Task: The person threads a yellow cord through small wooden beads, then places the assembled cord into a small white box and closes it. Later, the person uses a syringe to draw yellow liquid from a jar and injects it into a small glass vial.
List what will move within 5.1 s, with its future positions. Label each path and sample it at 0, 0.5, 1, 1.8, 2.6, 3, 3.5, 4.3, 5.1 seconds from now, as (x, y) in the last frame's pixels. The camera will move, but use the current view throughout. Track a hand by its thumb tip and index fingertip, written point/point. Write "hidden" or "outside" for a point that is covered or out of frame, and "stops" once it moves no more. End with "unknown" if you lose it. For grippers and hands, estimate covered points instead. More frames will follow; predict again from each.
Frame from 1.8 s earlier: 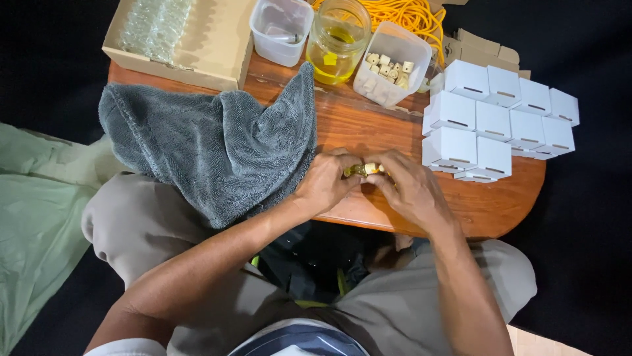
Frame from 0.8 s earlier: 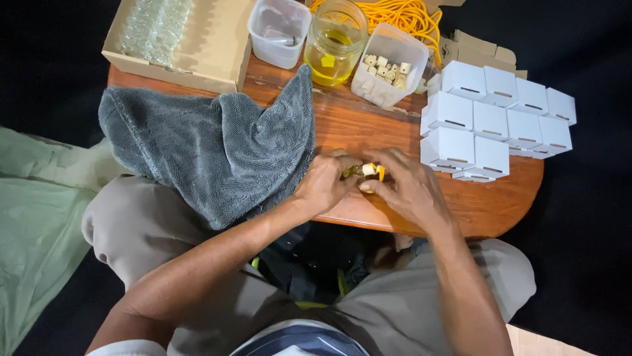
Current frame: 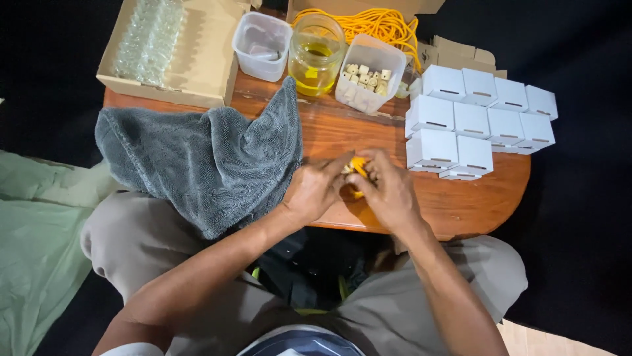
small glass vial with wooden cap and yellow cord: (353, 168) (339, 152) (338, 148) (350, 147) (341, 136) (339, 112) (336, 111) stops
left hand: (346, 178)/(353, 157) (338, 159)/(343, 146) (340, 155)/(340, 144) (349, 149)/(358, 135) (339, 141)/(345, 126) (332, 126)/(334, 111) (335, 124)/(333, 94) stops
right hand: (352, 178)/(359, 154) (395, 162)/(390, 173) (390, 157)/(389, 174) (400, 150)/(398, 170) (426, 141)/(418, 159) (437, 129)/(430, 141) (490, 69)/(501, 54) (490, 65)/(492, 56) (506, 45)/(504, 35)

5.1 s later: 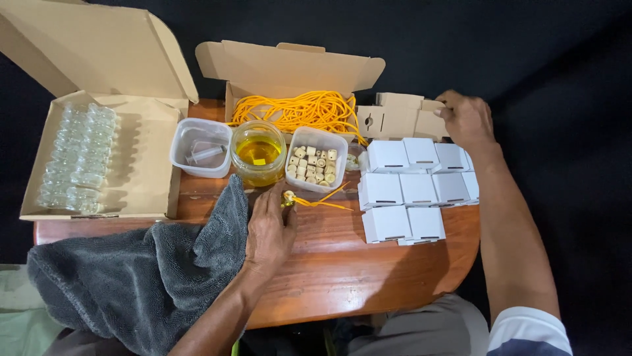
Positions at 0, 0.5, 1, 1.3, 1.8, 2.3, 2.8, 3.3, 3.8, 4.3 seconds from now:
small glass vial with wooden cap and yellow cord: (288, 200) (288, 199) (289, 200) (289, 200) (288, 200) (279, 214) (285, 218) stops
small white folding cardboard box: (403, 117) (400, 118) (390, 122) (393, 122) (390, 120) (478, 118) (343, 322) (311, 308) (312, 303) (311, 311)
left hand: (292, 208)/(282, 183) (293, 208)/(282, 183) (292, 209)/(283, 183) (292, 208)/(283, 182) (290, 209)/(282, 182) (284, 221)/(271, 199) (320, 278)/(322, 252) (292, 286)/(293, 255) (303, 267)/(303, 243) (300, 266)/(302, 242)
right hand: (440, 108)/(437, 99) (440, 113)/(437, 104) (369, 126)/(363, 104) (369, 128)/(364, 115) (381, 117)/(382, 107) (514, 69)/(526, 70) (371, 235)/(364, 229) (326, 260)/(326, 250) (343, 257)/(348, 229) (344, 255)/(339, 239)

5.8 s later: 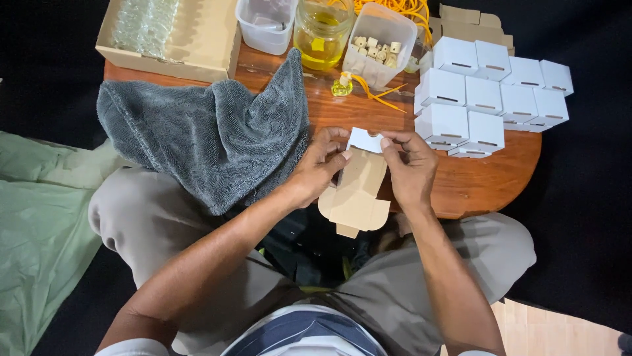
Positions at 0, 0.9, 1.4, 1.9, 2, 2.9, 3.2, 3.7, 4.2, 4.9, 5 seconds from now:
small glass vial with wooden cap and yellow cord: (343, 85) (343, 85) (343, 85) (343, 85) (343, 85) (344, 84) (357, 120) (338, 138) (330, 139) stops
small white folding cardboard box: (357, 181) (358, 175) (355, 174) (363, 154) (362, 154) (345, 148) (349, 148) (342, 148) (348, 144) stops
left hand: (349, 154)/(348, 134) (349, 162)/(351, 135) (356, 151)/(358, 142) (339, 150)/(334, 135) (347, 157)/(340, 137) (323, 145)/(321, 124) (331, 132)/(325, 121) (332, 134)/(329, 124) (324, 133)/(321, 125) stops
right hand: (384, 140)/(383, 133) (352, 168)/(384, 114) (339, 192)/(359, 121) (360, 176)/(354, 129) (366, 182)/(351, 132) (352, 88)/(341, 73) (374, 123)/(354, 97) (346, 143)/(344, 125) (359, 150)/(351, 137) (378, 144)/(364, 143) (371, 136)/(357, 133)

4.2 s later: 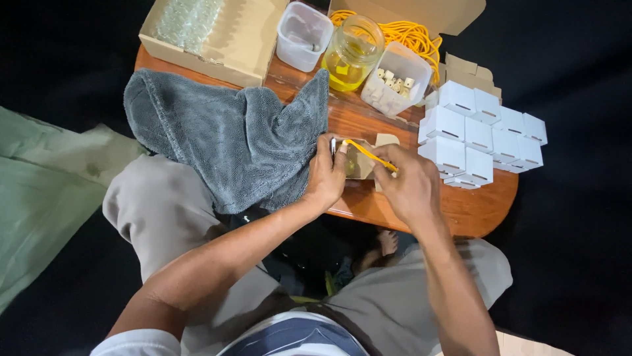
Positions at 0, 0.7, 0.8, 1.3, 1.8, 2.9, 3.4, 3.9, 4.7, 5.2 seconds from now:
small glass vial with wooden cap and yellow cord: (350, 153) (348, 154) (350, 155) (345, 154) (345, 153) (346, 152) (352, 157) (358, 160) (368, 168) hidden
small white folding cardboard box: (362, 160) (365, 158) (365, 159) (356, 156) (362, 157) (369, 160) (367, 166) (366, 169) (367, 168) (352, 169)
left hand: (343, 147)/(339, 139) (347, 145)/(340, 135) (346, 148)/(339, 137) (356, 147)/(340, 135) (354, 149)/(341, 136) (357, 154)/(345, 137) (357, 162)/(352, 145) (362, 166)/(358, 148) (351, 148)/(364, 133) (339, 139)/(367, 149)
right hand: (377, 166)/(372, 154) (396, 163)/(384, 160) (390, 155)/(379, 151) (360, 155)/(357, 153) (368, 168)/(364, 158) (363, 193)/(394, 136) (357, 194)/(384, 140) (365, 192)/(378, 143) (364, 190)/(382, 144) (342, 189)/(362, 148)

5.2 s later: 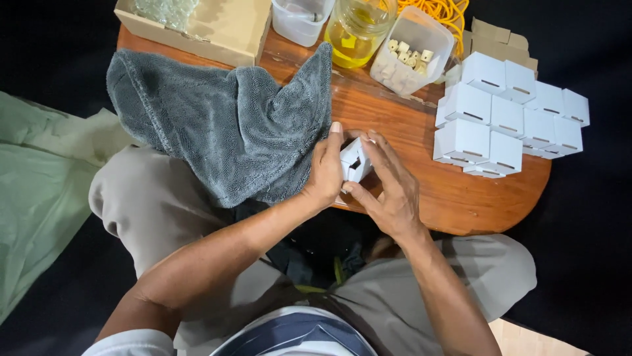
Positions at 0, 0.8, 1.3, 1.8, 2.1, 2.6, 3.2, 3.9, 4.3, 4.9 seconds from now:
small white folding cardboard box: (354, 161) (355, 160) (355, 160) (358, 160) (356, 160) (356, 160) (362, 169) (372, 166) (363, 159) (371, 165)
left hand: (339, 127)/(373, 137) (336, 126)/(370, 138) (339, 129)/(371, 139) (338, 127)/(371, 138) (337, 126)/(370, 137) (339, 128)/(372, 141) (355, 133)/(372, 165) (378, 145)/(374, 154) (343, 129)/(353, 138) (361, 139)/(371, 142)
right hand: (343, 183)/(365, 138) (345, 181)/(362, 145) (348, 180)/(359, 147) (344, 183)/(378, 146) (345, 181)/(369, 150) (345, 181)/(367, 153) (359, 173)/(382, 150) (366, 164)/(398, 123) (354, 170)/(378, 128) (346, 188)/(382, 131)

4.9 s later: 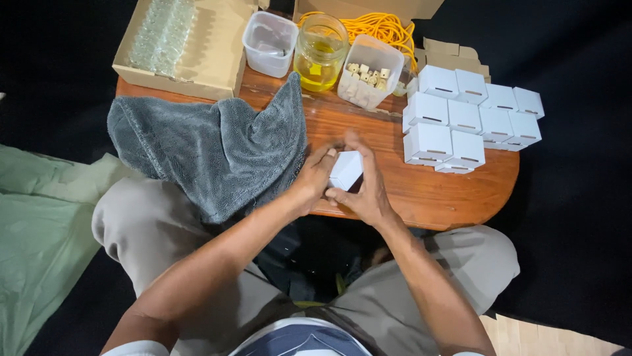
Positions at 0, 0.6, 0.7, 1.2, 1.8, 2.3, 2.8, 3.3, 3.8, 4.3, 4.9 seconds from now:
small white folding cardboard box: (346, 170) (346, 166) (346, 165) (345, 161) (347, 161) (350, 158) (356, 157) (351, 160) (353, 161) (350, 163) (356, 166)
left hand: (334, 149)/(345, 151) (335, 149)/(337, 152) (347, 160)/(340, 150) (345, 154)/(340, 151) (330, 146)/(342, 153) (351, 159)/(338, 156) (343, 144)/(351, 178) (349, 156)/(341, 160) (349, 154)/(347, 160) (356, 161)/(342, 158) (341, 144)/(350, 165)
right hand: (324, 192)/(351, 139) (338, 175)/(351, 135) (354, 163)/(352, 141) (357, 162)/(351, 140) (357, 161)/(350, 137) (373, 153)/(360, 140) (354, 163)/(360, 134) (353, 161)/(360, 133) (339, 182)/(364, 133) (342, 178)/(362, 139) (354, 170)/(363, 147)

